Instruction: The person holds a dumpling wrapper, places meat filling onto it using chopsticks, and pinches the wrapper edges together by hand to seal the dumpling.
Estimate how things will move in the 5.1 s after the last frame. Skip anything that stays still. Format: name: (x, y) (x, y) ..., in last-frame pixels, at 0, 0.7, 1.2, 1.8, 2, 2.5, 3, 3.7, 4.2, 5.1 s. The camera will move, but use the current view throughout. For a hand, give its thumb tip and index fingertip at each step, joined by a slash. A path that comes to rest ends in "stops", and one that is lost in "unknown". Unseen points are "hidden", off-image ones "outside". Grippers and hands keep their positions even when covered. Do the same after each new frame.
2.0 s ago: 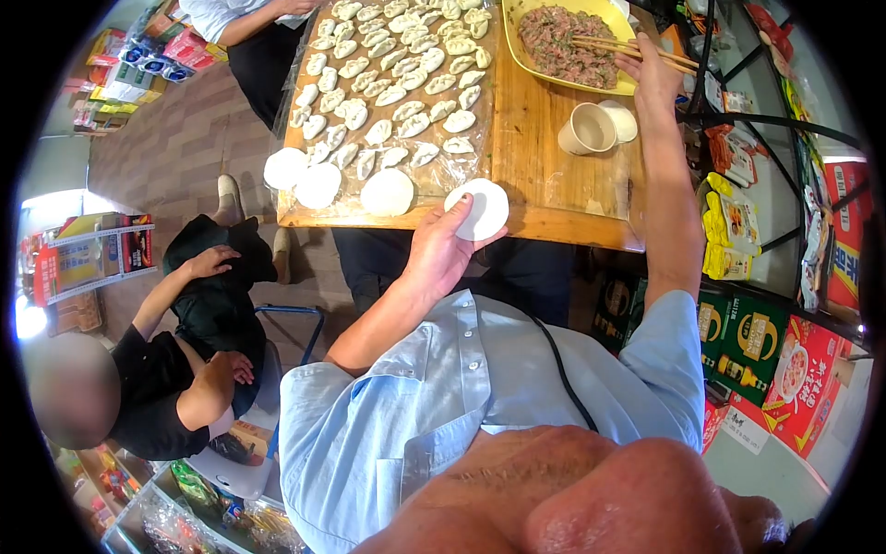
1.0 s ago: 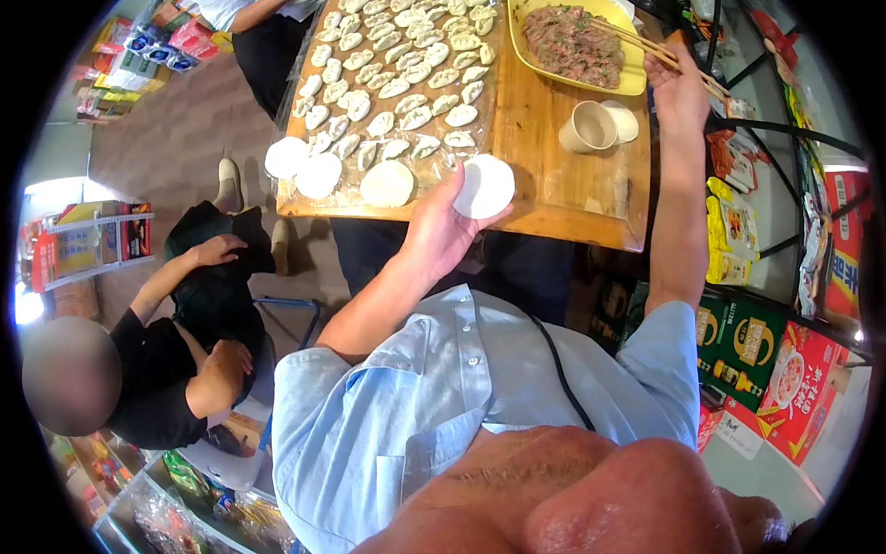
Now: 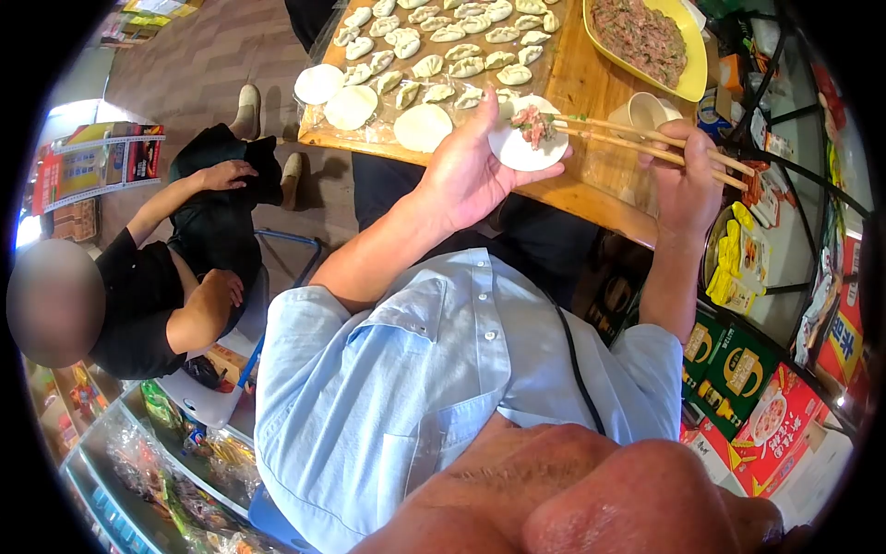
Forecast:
round white dumpling wrapper: (529, 134) (527, 139) (525, 140) (522, 141) (522, 140) (513, 131) hidden hidden (511, 134) (511, 136)
pair of wooden chopsticks: (652, 143) (646, 158) (644, 161) (643, 150) (643, 150) (643, 155) (620, 144) stops
lump of meat filling: (533, 126) (525, 136) (523, 135) (522, 137) (522, 138) (513, 130) stops
right hand: (696, 136)/(663, 128) (683, 166)/(655, 144) (680, 179)/(653, 154) (695, 166)/(663, 141) (694, 158)/(661, 138) (685, 158)/(659, 144) (668, 138)/(641, 131) (666, 124)/(633, 123) stops

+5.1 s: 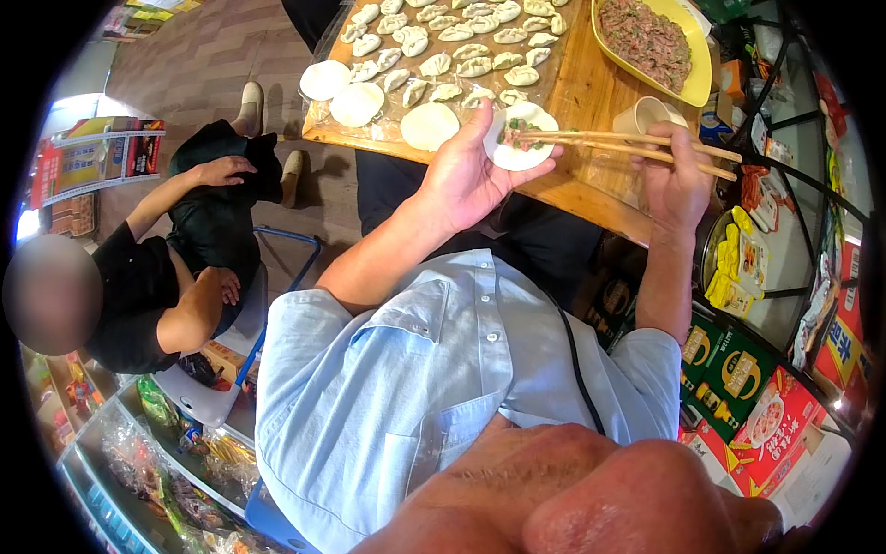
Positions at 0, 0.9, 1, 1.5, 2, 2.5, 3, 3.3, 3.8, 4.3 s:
round white dumpling wrapper: (521, 137) (530, 139) (530, 140) (541, 145) stops
pair of wooden chopsticks: (627, 145) (709, 96) stops
lump of meat filling: (522, 134) (531, 139) (531, 141) (544, 146) stops
left hand: (476, 98)/(531, 112) (490, 100)/(544, 117) (487, 101)/(541, 117) (503, 104)/(553, 122) (504, 112)/(545, 124) unknown
right hand: (677, 129)/(647, 129) (716, 81)/(713, 86) (708, 83)/(708, 89) (655, 147)/(672, 132) (634, 140)/(654, 126) (634, 138)/(656, 123) (558, 174)/(577, 127) (535, 182)/(550, 129) (553, 175)/(567, 129) (553, 171)/(567, 124)

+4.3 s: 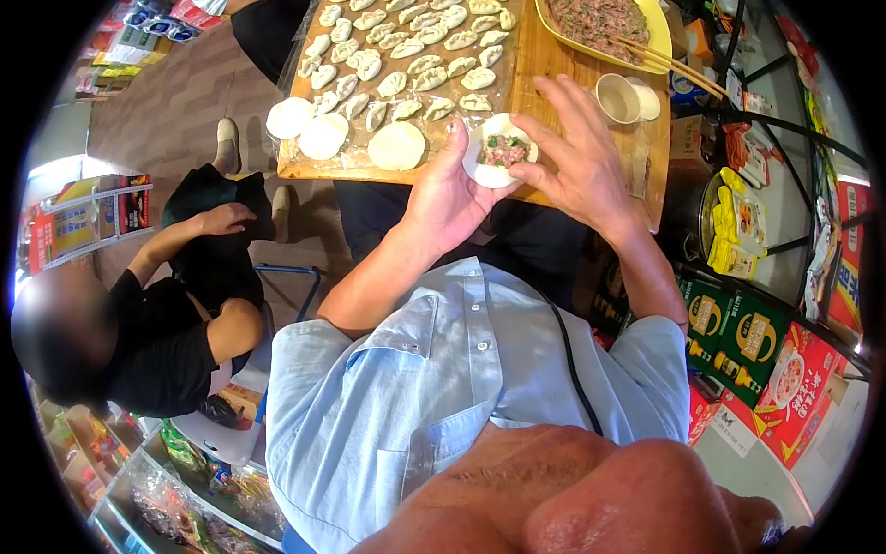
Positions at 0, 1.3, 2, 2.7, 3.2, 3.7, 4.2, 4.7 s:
round white dumpling wrapper: (500, 150) hidden (494, 137) stops
lump of meat filling: (504, 151) hidden (497, 136) stops
right hand: (515, 170)/(521, 120) (531, 178)/(541, 132) (529, 190)/(535, 147) (596, 127)/(621, 101) (600, 122)/(621, 101) (504, 211)/(520, 163) (493, 216)/(503, 171) (508, 197)/(526, 151)

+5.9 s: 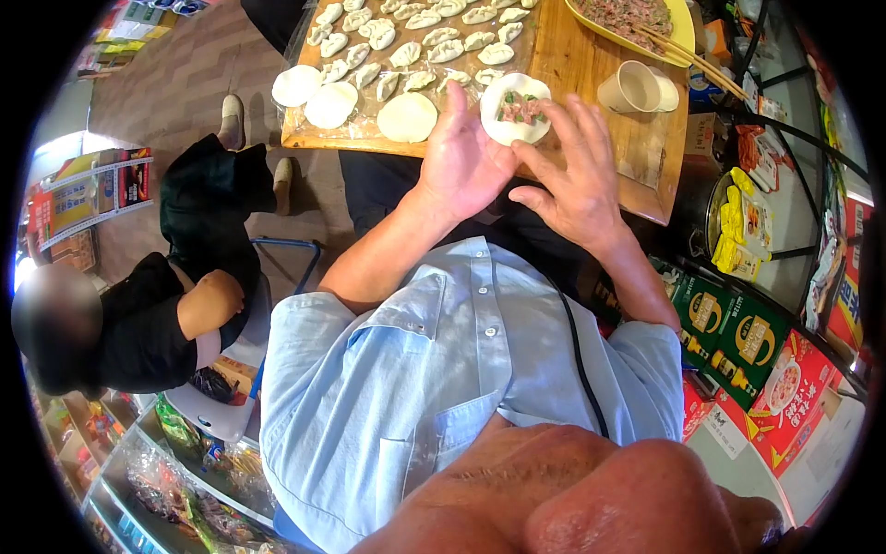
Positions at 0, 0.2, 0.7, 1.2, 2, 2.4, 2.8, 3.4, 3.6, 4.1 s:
right hand: (512, 195)/(524, 148) (549, 169)/(569, 125) (622, 112)/(646, 93) (615, 105)/(635, 88) (502, 149)/(517, 98) (482, 149)/(497, 100) (479, 160)/(485, 115) (477, 172)/(486, 125) (482, 177)/(491, 132) (503, 169)/(506, 132)

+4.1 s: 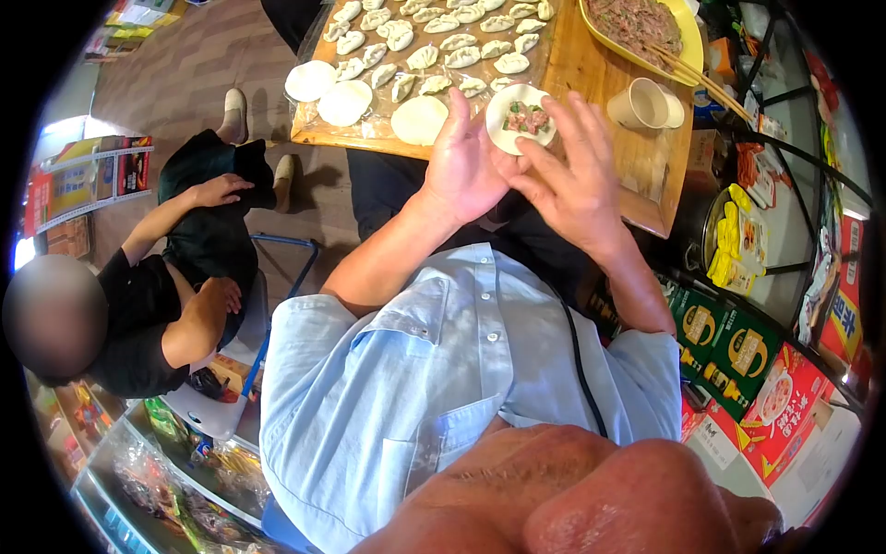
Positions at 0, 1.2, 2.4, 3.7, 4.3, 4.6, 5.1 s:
round white dumpling wrapper: (522, 119) (542, 135) (538, 152) (527, 150) (525, 154) (527, 152) (535, 149)
lump of meat filling: (526, 119) (545, 134) (538, 154) hidden hidden hidden hidden
left hand: (449, 88)/(526, 90) (491, 99)/(545, 101) (502, 121)/(544, 129) (539, 162)/(543, 133) (538, 166)/(545, 135) (536, 158)/(547, 135) (531, 153)/(547, 140)
right hand: (520, 178)/(526, 141) (561, 169)/(556, 154) (555, 165)/(560, 154) (551, 151)/(556, 141) (549, 151)/(556, 140) (546, 148)/(554, 136) (543, 147)/(557, 131)

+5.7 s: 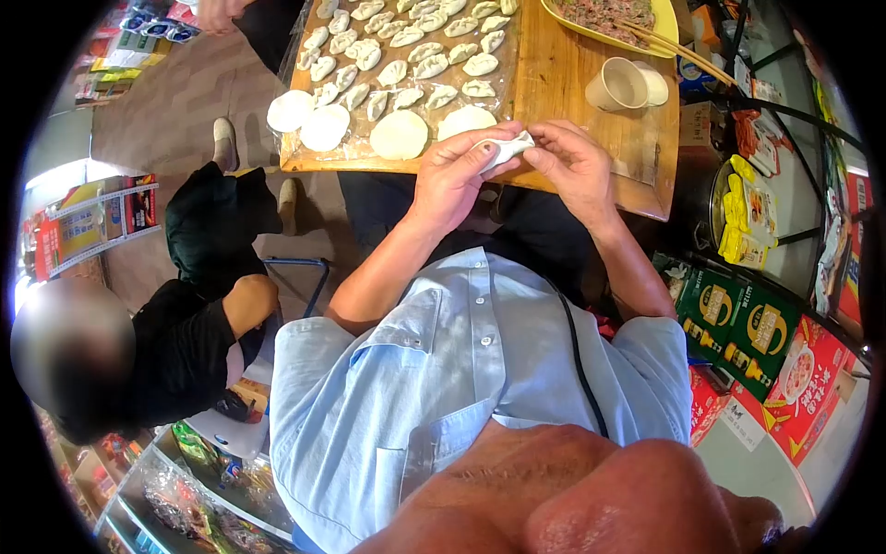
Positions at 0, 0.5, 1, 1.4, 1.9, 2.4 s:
left hand: (487, 144)/(508, 134) (489, 147)/(509, 138) (490, 144)/(512, 138) (492, 147)/(514, 140) (494, 145)/(515, 138) (508, 161)/(498, 104)

